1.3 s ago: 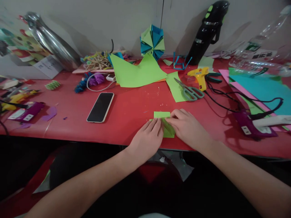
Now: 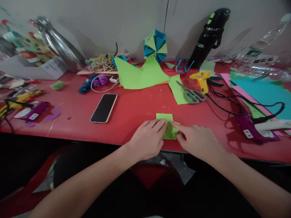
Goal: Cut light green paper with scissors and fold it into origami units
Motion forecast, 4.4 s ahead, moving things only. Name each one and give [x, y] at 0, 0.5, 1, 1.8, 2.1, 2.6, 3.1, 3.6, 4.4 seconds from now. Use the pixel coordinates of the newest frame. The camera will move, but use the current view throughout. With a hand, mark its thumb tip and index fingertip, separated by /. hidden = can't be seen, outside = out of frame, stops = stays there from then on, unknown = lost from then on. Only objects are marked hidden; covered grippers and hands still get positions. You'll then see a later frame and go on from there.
small folded light green origami paper: [167, 126] [167, 126] [167, 126] [167, 126] [166, 127] [166, 130] [166, 112] [162, 119] [163, 119]
left hand: [163, 137]/[168, 124] [164, 137]/[168, 124] [166, 139]/[170, 127] [159, 125]/[164, 126] [160, 123]/[162, 111] [161, 124]/[161, 119] [155, 114]/[162, 114] [160, 131]/[160, 130] [159, 122]/[156, 126]
right hand: [182, 133]/[172, 122] [184, 131]/[174, 120] [182, 132]/[171, 121] [171, 121]/[171, 115] [170, 122]/[172, 116] [169, 123]/[171, 123] [177, 116]/[168, 116] [169, 130]/[163, 130] [169, 124]/[168, 122]

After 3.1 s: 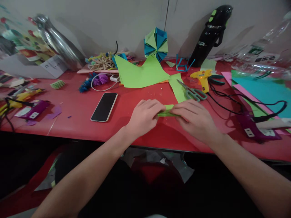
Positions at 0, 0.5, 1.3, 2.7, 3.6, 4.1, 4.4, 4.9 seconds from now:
small folded light green origami paper: [167, 111] [163, 118] stops
left hand: [155, 113]/[163, 112] [160, 130]/[161, 128] [159, 120]/[157, 125] [157, 122]/[155, 125] [159, 133]/[163, 129] [155, 139]/[164, 127] [154, 141]/[163, 127] [164, 146]/[166, 128]
right hand: [177, 115]/[168, 115] [170, 128]/[164, 129] [169, 122]/[169, 121] [170, 122]/[169, 121] [173, 123]/[167, 123] [176, 135]/[165, 128] [177, 137]/[166, 127] [182, 135]/[171, 125]

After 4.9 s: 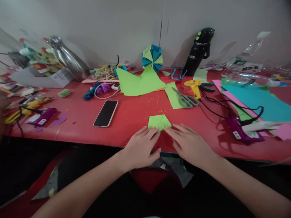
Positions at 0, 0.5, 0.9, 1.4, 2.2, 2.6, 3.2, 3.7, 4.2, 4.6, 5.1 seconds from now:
small folded light green origami paper: [159, 122] [160, 122] [162, 123] [162, 123] [166, 115] [167, 115] [167, 118] [169, 123] [166, 121] stops
left hand: [161, 149]/[162, 132] [163, 148]/[163, 129] [160, 131]/[159, 130] [157, 127]/[158, 126] [161, 123]/[161, 120] [162, 125]/[163, 123] [169, 129]/[169, 127] [161, 114]/[162, 116] [161, 114]/[160, 115] [163, 115]/[161, 116] [163, 115]/[165, 118]
right hand: [177, 138]/[167, 129] [172, 140]/[162, 127] [174, 133]/[171, 122] [171, 120]/[175, 119] [168, 123]/[171, 126] [169, 120]/[172, 123] [174, 121]/[177, 122] [175, 121]/[176, 122] [172, 118]/[174, 118] [168, 116]/[175, 115] [167, 118]/[168, 103]

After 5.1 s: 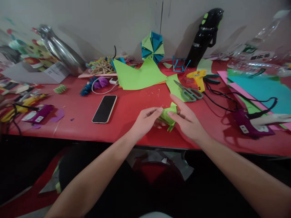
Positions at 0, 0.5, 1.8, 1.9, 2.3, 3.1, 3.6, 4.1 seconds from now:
left hand: [163, 109]/[166, 113] [167, 111]/[168, 109] [165, 116]/[166, 114] [165, 115]/[166, 113] [164, 116]/[166, 116] [155, 112]/[157, 113] [159, 114]/[162, 114] [161, 117]/[167, 116]
right hand: [169, 112]/[169, 96] [170, 110]/[173, 105] [171, 116]/[168, 113] [171, 117]/[167, 113] [171, 117]/[169, 115] [177, 117]/[172, 114] [172, 118]/[172, 119] [173, 120]/[170, 120]

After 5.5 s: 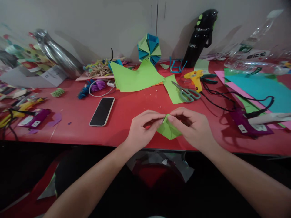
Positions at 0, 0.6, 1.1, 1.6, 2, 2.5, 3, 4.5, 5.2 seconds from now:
small folded light green origami paper: [168, 128] [168, 125] [161, 123] [163, 113] [163, 109] [162, 110] [164, 113] [162, 124] [160, 123]
left hand: [164, 121]/[167, 118] [163, 122]/[161, 120] [159, 117]/[156, 121] [156, 115]/[153, 115] [155, 116]/[156, 113] [154, 115]/[154, 114] [157, 116]/[155, 115] [157, 120]/[159, 116] [156, 118]/[158, 115]
right hand: [169, 118]/[169, 120] [171, 115]/[170, 117] [168, 116]/[167, 114] [173, 114]/[173, 112] [176, 113]/[173, 108] [176, 116]/[172, 107] [177, 115]/[172, 109] [171, 127]/[168, 121] [170, 125]/[168, 120]

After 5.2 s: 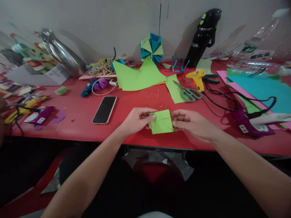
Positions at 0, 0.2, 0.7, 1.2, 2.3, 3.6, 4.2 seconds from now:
small folded light green origami paper: [161, 122] [161, 122] [162, 115] [162, 111] [166, 119] [165, 129] [164, 129]
left hand: [157, 117]/[159, 113] [159, 117]/[160, 111] [158, 115]/[152, 115] [157, 113]/[151, 115] [161, 119]/[159, 113] [162, 121]/[159, 126] [163, 120]/[163, 122]
right hand: [171, 123]/[169, 119] [171, 120]/[173, 117] [171, 120]/[171, 114] [174, 116]/[172, 111] [173, 115]/[169, 109] [165, 120]/[166, 118] [168, 121]/[160, 117]

